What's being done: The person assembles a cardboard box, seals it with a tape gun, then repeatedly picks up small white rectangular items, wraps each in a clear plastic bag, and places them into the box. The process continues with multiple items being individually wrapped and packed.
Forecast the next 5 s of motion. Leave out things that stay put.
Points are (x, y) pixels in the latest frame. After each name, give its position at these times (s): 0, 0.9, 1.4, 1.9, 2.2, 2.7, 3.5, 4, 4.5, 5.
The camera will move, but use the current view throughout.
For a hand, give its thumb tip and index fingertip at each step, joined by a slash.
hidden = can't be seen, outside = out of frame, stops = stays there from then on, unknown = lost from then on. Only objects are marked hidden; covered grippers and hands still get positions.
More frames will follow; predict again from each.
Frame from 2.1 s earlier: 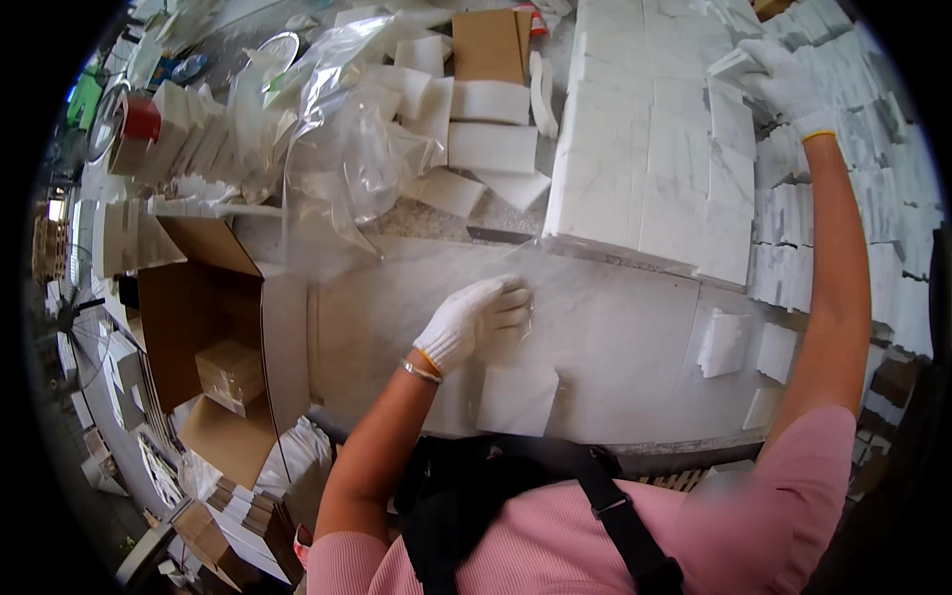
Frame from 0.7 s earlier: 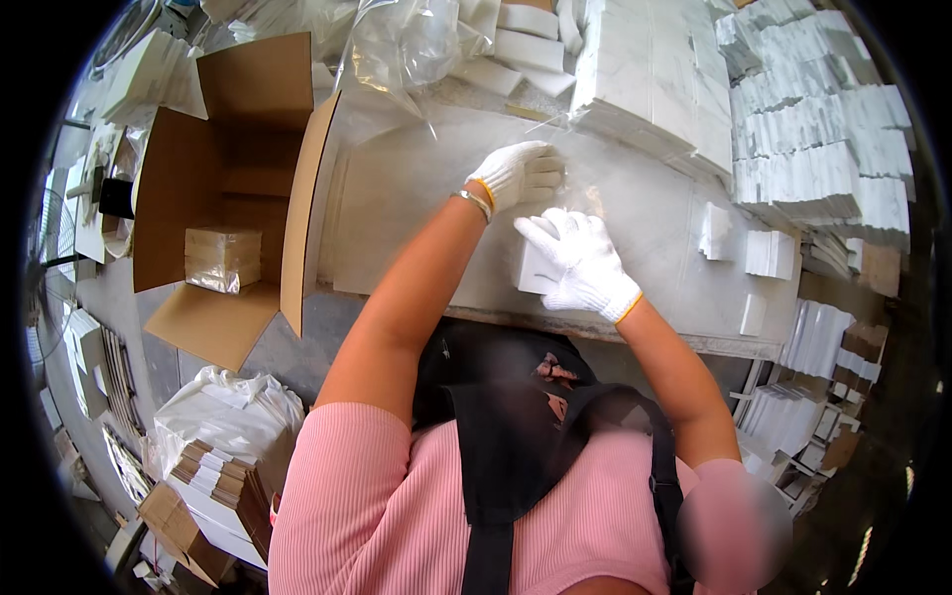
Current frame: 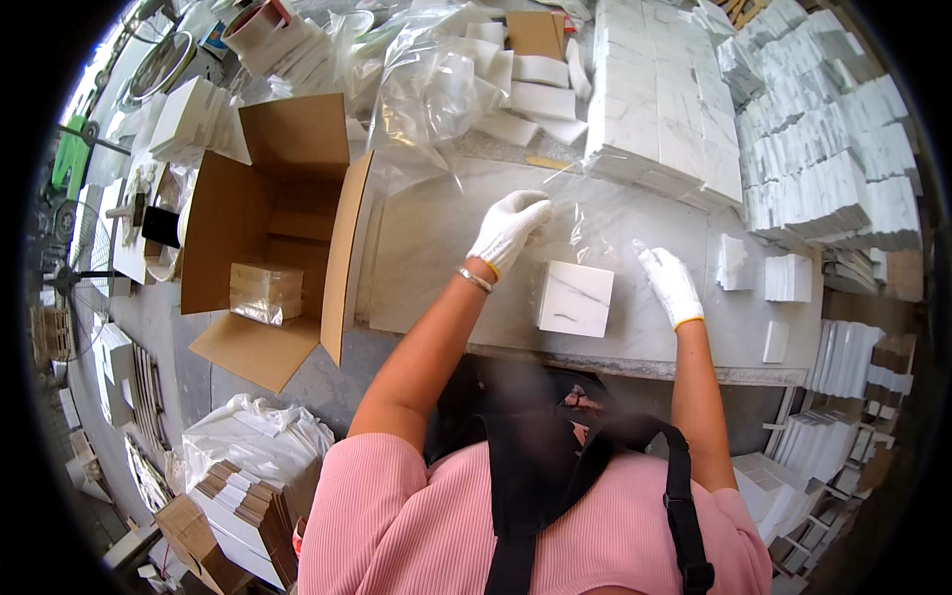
clear plastic wrap: (577, 226) (584, 223) (597, 205) (583, 350) (572, 369) (553, 345) (549, 340) (543, 343) (562, 336) (550, 338)
white marble tile: (733, 262) (733, 262) (733, 262) (733, 262) (733, 262) (733, 262) (733, 262) (727, 265) (711, 258) (574, 295)
left hand: (548, 203)/(541, 200) (571, 162)/(564, 170) (586, 201)/(585, 186) (551, 382)/(554, 371) (534, 381)/(535, 376) (527, 378)/(529, 372) stops
right hand: (633, 248)/(646, 265) (606, 192)/(608, 198) (662, 187)/(651, 200) (614, 388)/(617, 383) (615, 347)/(613, 345) (535, 345)/(531, 305) (725, 298)/(742, 245) (727, 296)/(727, 241) (729, 254)/(725, 231) (576, 291)/(576, 250)

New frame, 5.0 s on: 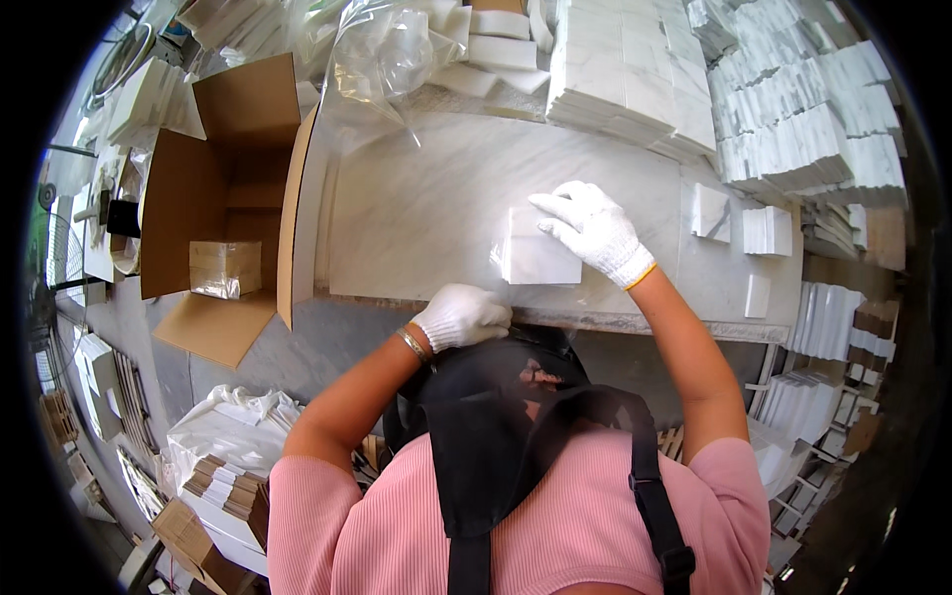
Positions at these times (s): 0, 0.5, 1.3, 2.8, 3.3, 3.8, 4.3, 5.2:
clear plastic wrap: (521, 293) (523, 295) (505, 300) (524, 298) (538, 309) (552, 299) (549, 319) (537, 246)
white marble tile: (543, 245) (537, 245) (512, 258) hidden hidden hidden hidden hidden
white marble tile with faint veins: (773, 231) (773, 231) (773, 231) (538, 246) (548, 248) stops
left hand: (502, 331)/(499, 326) (503, 330)/(501, 325) (492, 336)/(492, 329) (502, 333)/(500, 327) (514, 353)/(513, 344) (535, 332)/(536, 318) (521, 350)/(521, 337) (494, 199)/(485, 196)
right hand: (544, 241)/(542, 198) (541, 288)/(531, 211) (714, 204)/(747, 186) (534, 287)/(521, 214) (582, 273)/(611, 236) (594, 324)/(630, 276) (571, 345)/(584, 334) (560, 237)/(592, 186)

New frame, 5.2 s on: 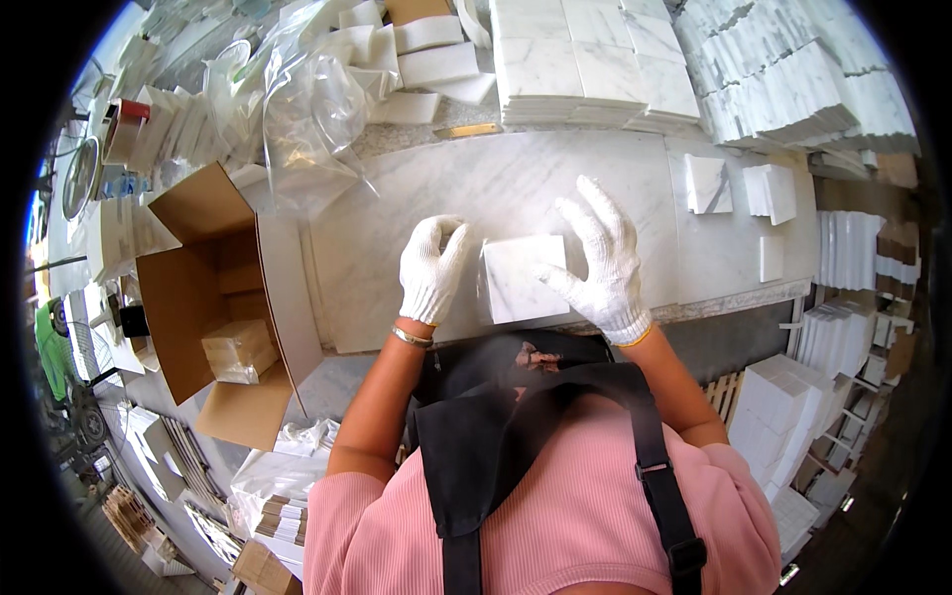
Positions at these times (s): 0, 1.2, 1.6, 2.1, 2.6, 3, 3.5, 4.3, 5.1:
clear plastic wrap: (521, 268) (535, 327) (536, 326) (512, 312) (499, 267) (500, 266) (502, 263) (498, 245) (216, 284)
white marble tile with faint veins: (527, 278) (536, 332) (538, 333) (511, 313) (497, 269) (498, 268) (497, 267) (492, 258) (188, 316)
small stack of white tiles: hidden (535, 329) (536, 329) (512, 300) (498, 257) (499, 259) (497, 256) (498, 245) (216, 284)
left hand: (466, 230)/(458, 226) (549, 312)/(539, 280) (548, 312)/(539, 275) (503, 336)/(478, 249) (493, 301)/(427, 213) (504, 290)/(464, 226) (511, 300)/(476, 223) (482, 283)/(479, 197) (212, 317)/(187, 213)
right hand: (538, 263)/(560, 203) (556, 343)/(576, 307) (555, 346)/(577, 313) (534, 345)/(559, 257) (528, 298)/(527, 211) (499, 298)/(530, 211) (519, 322)/(504, 214) (522, 265)/(495, 207) (231, 301)/(195, 219)

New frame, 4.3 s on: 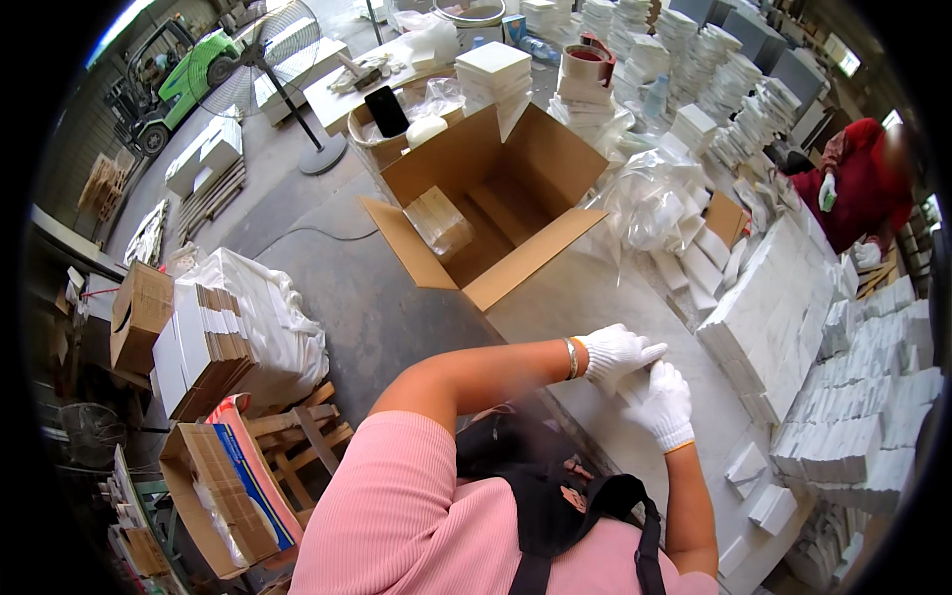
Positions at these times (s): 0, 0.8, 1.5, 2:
clear plastic wrap: (634, 384) (537, 198) (485, 213) (477, 212)
white marble tile with faint veins: (634, 384) (540, 198) (485, 213) (477, 212)
small stack of white tiles: (634, 384) (537, 198) (485, 213) (477, 212)
left hand: (607, 391)/(659, 350) (506, 201)/(579, 156) (484, 184)/(496, 180) (483, 158)/(508, 136)
right hand: (625, 409)/(652, 365) (538, 216)/(574, 164) (484, 227)/(515, 193) (469, 226)/(493, 194)

